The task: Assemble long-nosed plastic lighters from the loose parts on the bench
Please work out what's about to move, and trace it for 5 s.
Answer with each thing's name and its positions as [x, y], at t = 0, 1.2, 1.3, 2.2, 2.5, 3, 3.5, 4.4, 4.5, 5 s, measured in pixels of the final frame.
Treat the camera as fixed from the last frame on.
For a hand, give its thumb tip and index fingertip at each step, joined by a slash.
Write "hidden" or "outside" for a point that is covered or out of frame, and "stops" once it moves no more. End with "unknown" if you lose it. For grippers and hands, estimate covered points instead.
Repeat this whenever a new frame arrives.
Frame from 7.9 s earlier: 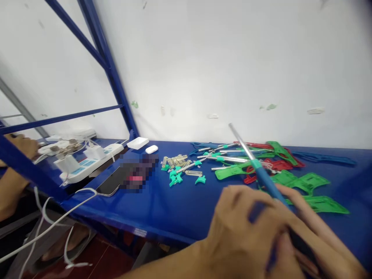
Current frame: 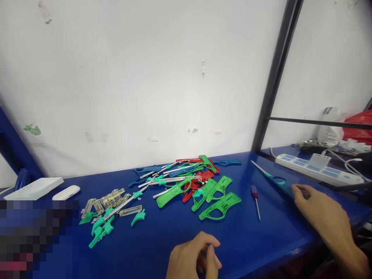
green lighter shell half: [221, 206] [214, 223] [208, 228] [206, 231] [206, 230] [208, 228] [209, 229] [210, 228] [207, 227] [207, 236]
metal nozzle tube with teal collar and wires: [137, 195] [137, 195] [137, 195] [134, 185] [135, 170] [173, 202] [170, 233] [167, 241] [165, 233] [161, 239]
right hand: [288, 187]/[287, 189] [217, 245]/[206, 230] [216, 242]/[204, 230] [217, 238]/[208, 230] [216, 238]/[208, 231] [231, 220]/[225, 196] [223, 226]/[217, 215] [217, 230]/[211, 218] [217, 231]/[212, 222] [218, 237]/[213, 229]

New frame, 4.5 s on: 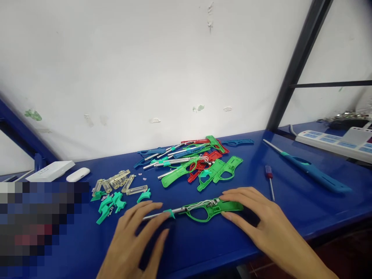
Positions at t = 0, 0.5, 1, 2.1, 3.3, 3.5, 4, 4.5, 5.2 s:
green lighter shell half: [213, 208] [213, 218] [211, 222] [212, 220] [211, 220] [201, 218] stops
metal nozzle tube with teal collar and wires: [169, 213] [164, 219] [164, 224] [163, 222] [161, 225] [161, 224] [161, 236] stops
left hand: [161, 230]/[168, 214] [170, 220]/[184, 212] [171, 221]/[179, 211] [167, 223]/[184, 223] [168, 223]/[174, 217] [166, 226]/[174, 218] [169, 238]/[181, 228] [173, 244]/[184, 227] [175, 245]/[184, 229]
right hand: [224, 212]/[219, 203] [225, 219]/[220, 211] [226, 223]/[222, 218] [227, 224]/[222, 220] [226, 223]/[222, 217] [229, 223]/[224, 198] [193, 231]/[188, 229] [200, 230]/[190, 235] [204, 230]/[192, 231]

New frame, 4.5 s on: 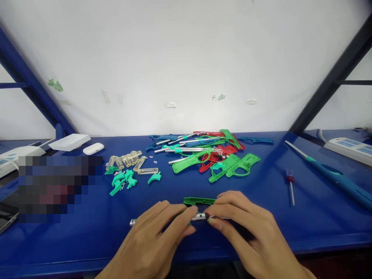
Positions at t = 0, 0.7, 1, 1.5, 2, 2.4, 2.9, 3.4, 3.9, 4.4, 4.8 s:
metal nozzle tube with teal collar and wires: [178, 219] [178, 218] [179, 219] [180, 221] [183, 225] [182, 223] [178, 224] [179, 223] [177, 214] [174, 205] [177, 208]
left hand: [187, 225]/[197, 211] [188, 226]/[197, 212] [187, 224]/[197, 212] [190, 225]/[197, 215] [193, 231]/[196, 217] [191, 226]/[197, 215] [192, 227]/[197, 216] [188, 221]/[195, 214] [176, 217]/[193, 208] [174, 210]/[190, 204] [176, 210]/[187, 207]
right hand: [213, 217]/[203, 220] [217, 217]/[205, 216] [213, 218]/[203, 214] [212, 220]/[205, 218] [213, 222]/[205, 221] [214, 222]/[205, 219] [223, 222]/[205, 220] [208, 228]/[201, 213] [215, 213]/[210, 196] [243, 199]/[230, 191] [230, 203]/[227, 200]

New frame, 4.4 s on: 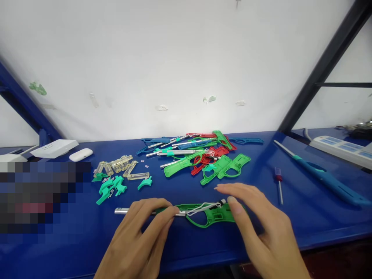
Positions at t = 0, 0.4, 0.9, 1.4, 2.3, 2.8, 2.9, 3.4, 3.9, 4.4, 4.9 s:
left hand: [163, 218]/[179, 210] [165, 217]/[177, 213] [158, 213]/[175, 210] [162, 215]/[178, 204] [152, 226]/[188, 206] [169, 219]/[183, 203] [169, 217]/[181, 210] [167, 213]/[180, 207] [162, 214]/[181, 206] [164, 215]/[180, 210] [164, 212]/[181, 210]
right hand: [231, 202]/[219, 194] [220, 207]/[218, 203] [217, 214]/[216, 210] [219, 214]/[217, 211] [220, 213]/[218, 214] [220, 212]/[217, 211] [220, 211]/[216, 210] [217, 210]/[213, 209] [216, 211]/[211, 210] stops

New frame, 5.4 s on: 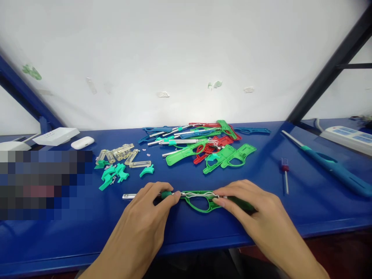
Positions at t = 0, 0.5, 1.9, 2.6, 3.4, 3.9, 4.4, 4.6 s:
left hand: [164, 200]/[182, 196] [171, 198]/[179, 201] [160, 193]/[178, 200] [160, 196]/[181, 199] stops
right hand: [218, 198]/[213, 199] [218, 198]/[213, 198] [216, 198]/[210, 199] [217, 198]/[210, 198] [221, 198]/[220, 200] stops

